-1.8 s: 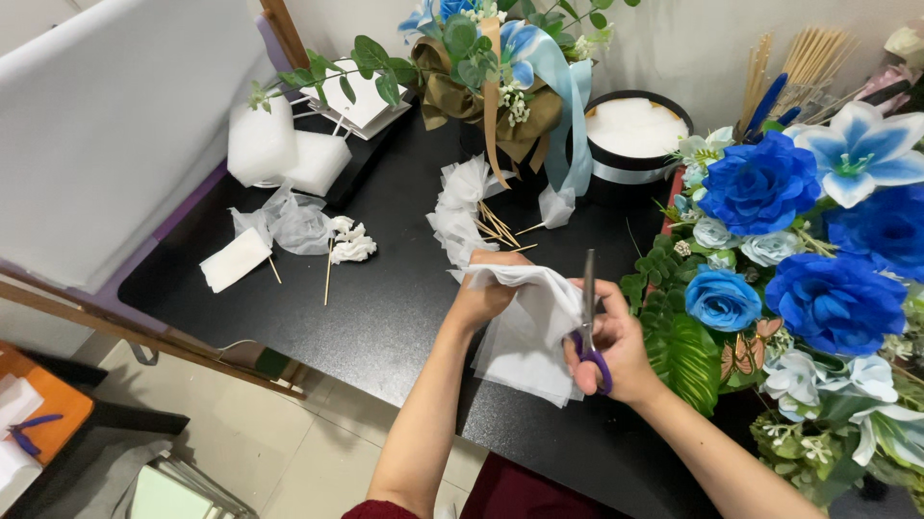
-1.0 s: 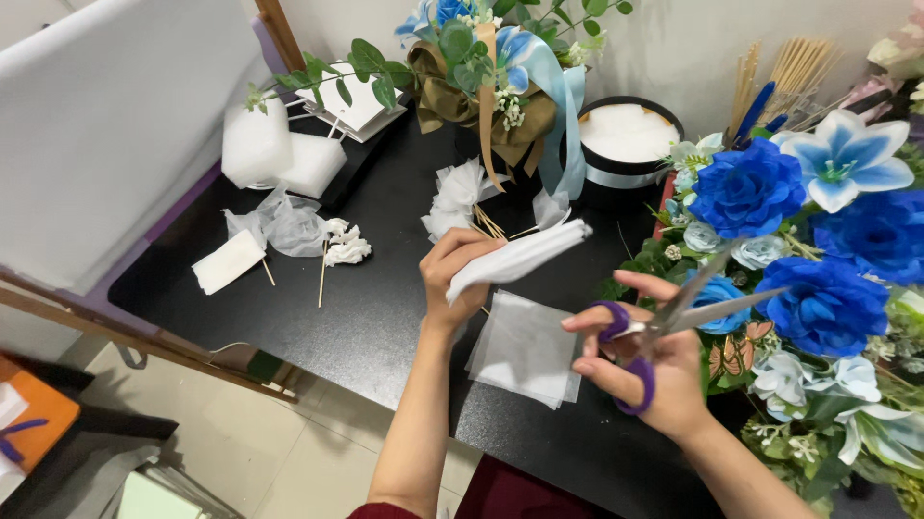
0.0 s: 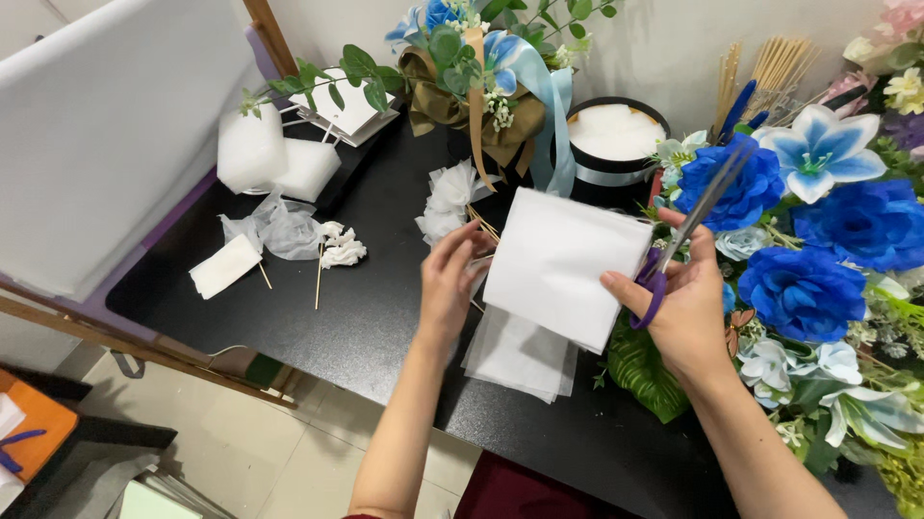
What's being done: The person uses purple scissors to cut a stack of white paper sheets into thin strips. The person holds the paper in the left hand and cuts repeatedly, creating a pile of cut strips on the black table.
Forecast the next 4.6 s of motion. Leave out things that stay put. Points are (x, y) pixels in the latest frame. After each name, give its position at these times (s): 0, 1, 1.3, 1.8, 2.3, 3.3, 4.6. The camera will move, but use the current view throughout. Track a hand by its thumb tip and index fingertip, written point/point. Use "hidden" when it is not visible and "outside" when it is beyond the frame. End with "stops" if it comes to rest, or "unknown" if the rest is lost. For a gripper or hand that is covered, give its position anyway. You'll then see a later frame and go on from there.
purple-handled scissors: (674, 245) (557, 349) (549, 345) (549, 342) (548, 335) (532, 337) (536, 333)
folded stack of white paper sheets: (566, 268) (415, 221) (425, 219) (427, 222) (450, 229) (463, 262) (439, 224)
left hand: (470, 242)/(478, 221) (428, 243)/(440, 238) (439, 240)/(439, 215) (438, 238)/(435, 213) (454, 244)/(456, 221) (476, 261)/(474, 256) (461, 246)/(458, 229)
right hand: (594, 280)/(657, 206) (574, 407)/(567, 360) (559, 397)/(555, 358) (557, 393)/(555, 356) (551, 383)/(552, 345) (527, 395)/(542, 349) (538, 385)/(545, 347)

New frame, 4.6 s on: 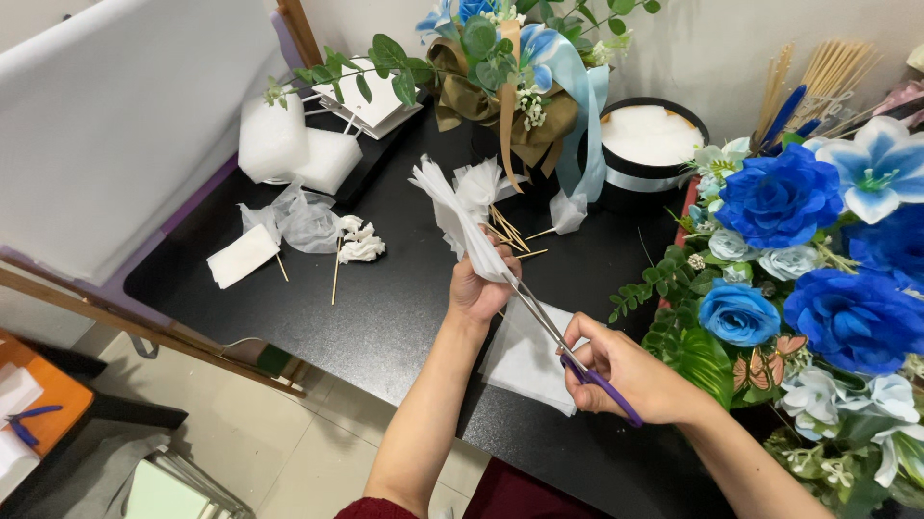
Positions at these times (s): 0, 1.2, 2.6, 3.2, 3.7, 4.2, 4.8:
folded stack of white paper sheets: (462, 223) (510, 261) (520, 271) (530, 269) (540, 272) (540, 272) (545, 278)
left hand: (484, 248)/(481, 230) (512, 253)/(501, 234) (528, 267)/(520, 236) (533, 276)/(527, 239) (542, 280)/(535, 239) (544, 282)/(537, 240) (547, 289)/(543, 249)
right hand: (565, 402)/(572, 361) (579, 401)/(562, 353) (562, 422)/(566, 272) (567, 417)/(560, 276) (575, 406)/(562, 270) (580, 404)/(560, 277) (597, 406)/(565, 276)

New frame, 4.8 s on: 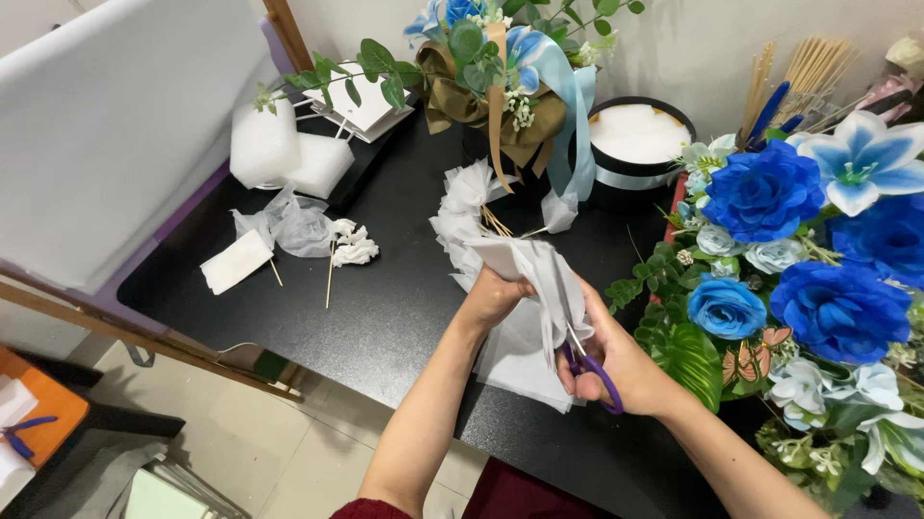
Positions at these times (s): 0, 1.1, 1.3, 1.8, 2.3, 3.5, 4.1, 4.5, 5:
purple-handled scissors: (575, 342) (580, 330) (580, 329) (587, 326) (586, 329) (582, 364) (602, 366) (597, 360) (600, 357)
folded stack of white paper sheets: (540, 278) (539, 284) (541, 284) (544, 285) (518, 264) (461, 231) stops
left hand: (542, 289)/(537, 249) (556, 300)/(549, 276) (557, 300)/(551, 279) (560, 303)/(553, 284) (537, 270)/(525, 244) (486, 246)/(473, 238) (481, 248)/(474, 236) (481, 246)/(475, 236) (487, 251)/(480, 237)
right hand: (591, 404)/(558, 276) (597, 405)/(567, 266) (595, 404)/(568, 267) (599, 400)/(574, 264) (607, 411)/(569, 267) (615, 457)/(544, 311) (633, 456)/(559, 304) (624, 448)/(554, 300) (626, 449)/(559, 300)

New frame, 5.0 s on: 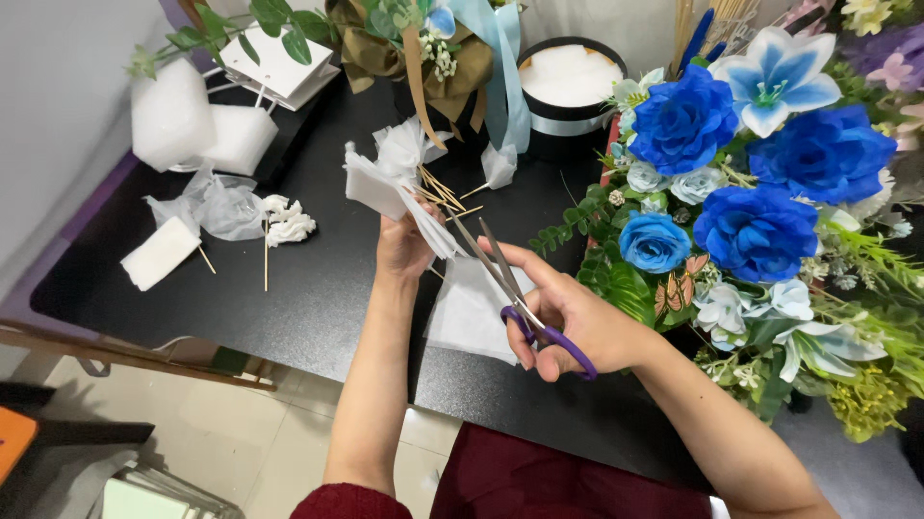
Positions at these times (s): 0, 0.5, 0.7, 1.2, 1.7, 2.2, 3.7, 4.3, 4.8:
purple-handled scissors: (520, 303) (522, 304) (503, 313) (496, 312) (499, 306) (504, 303) (492, 293) (485, 296) (479, 295)
folded stack of white paper sheets: (396, 198) (398, 197) (381, 199) (378, 197) (371, 195) (373, 190) (424, 217) (431, 236) (436, 237)
left hand: (422, 212)/(414, 198) (425, 215)/(415, 197) (403, 213)/(398, 197) (404, 208)/(388, 200) (403, 207)/(382, 195) (408, 209)/(385, 196) (432, 219)/(422, 210) (437, 230)/(434, 220) (442, 227)/(440, 219)
right hand: (544, 390)/(480, 250) (542, 391)/(480, 260) (517, 384)/(483, 297) (507, 382)/(494, 315) (496, 360)/(494, 305) (497, 354)/(496, 298) (503, 353)/(480, 291) (491, 365)/(487, 313) (482, 375)/(482, 237)

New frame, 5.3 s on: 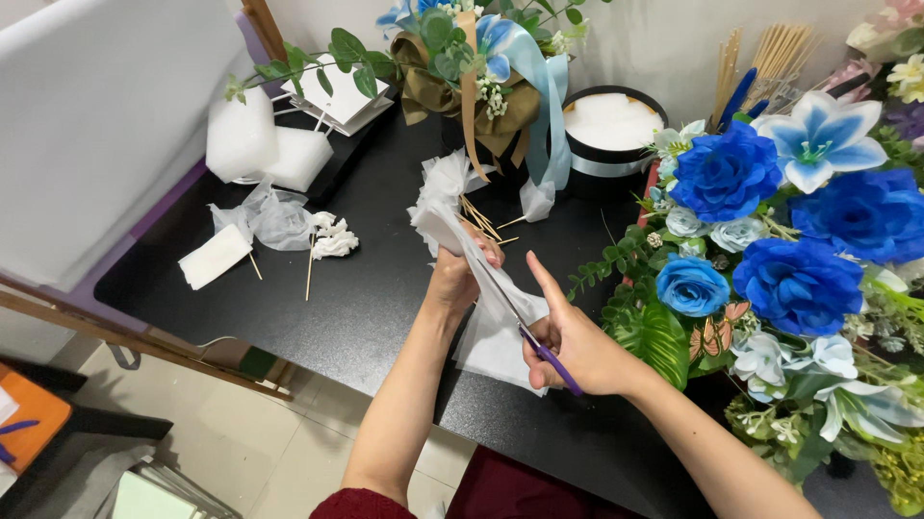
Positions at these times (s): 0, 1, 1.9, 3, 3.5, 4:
purple-handled scissors: (518, 319) (523, 321) (529, 315) (533, 316) (537, 314) (541, 314)
folded stack of white paper sheets: (475, 262) (486, 275) (494, 275) (501, 285) stops
right hand: (520, 400)/(525, 256) (531, 402)/(517, 261) (536, 395)/(524, 265) (545, 396)/(533, 256) (548, 395)/(537, 250) (555, 383)/(534, 251)

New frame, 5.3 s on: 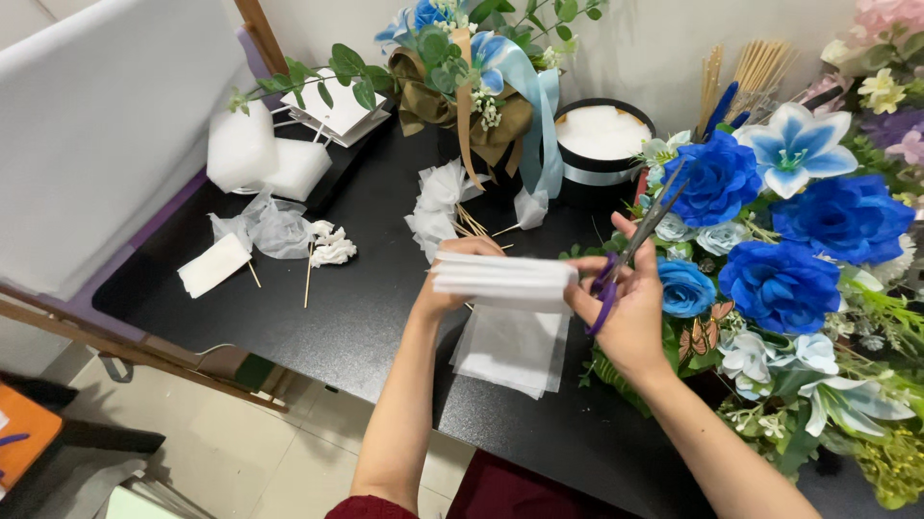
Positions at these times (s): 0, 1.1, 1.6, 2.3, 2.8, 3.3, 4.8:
purple-handled scissors: (632, 247) (691, 261) (561, 298) (538, 326) stops
folded stack of white paper sheets: (502, 280) (543, 249) (437, 211) (432, 215) stops
left hand: (496, 285)/(504, 269) (518, 259)/(519, 232) (454, 232)/(444, 210) (449, 234)/(439, 209) stops
right hand: (559, 286)/(619, 216) (587, 266)/(662, 232) (545, 358)/(542, 302) (540, 382)/(534, 345) stops

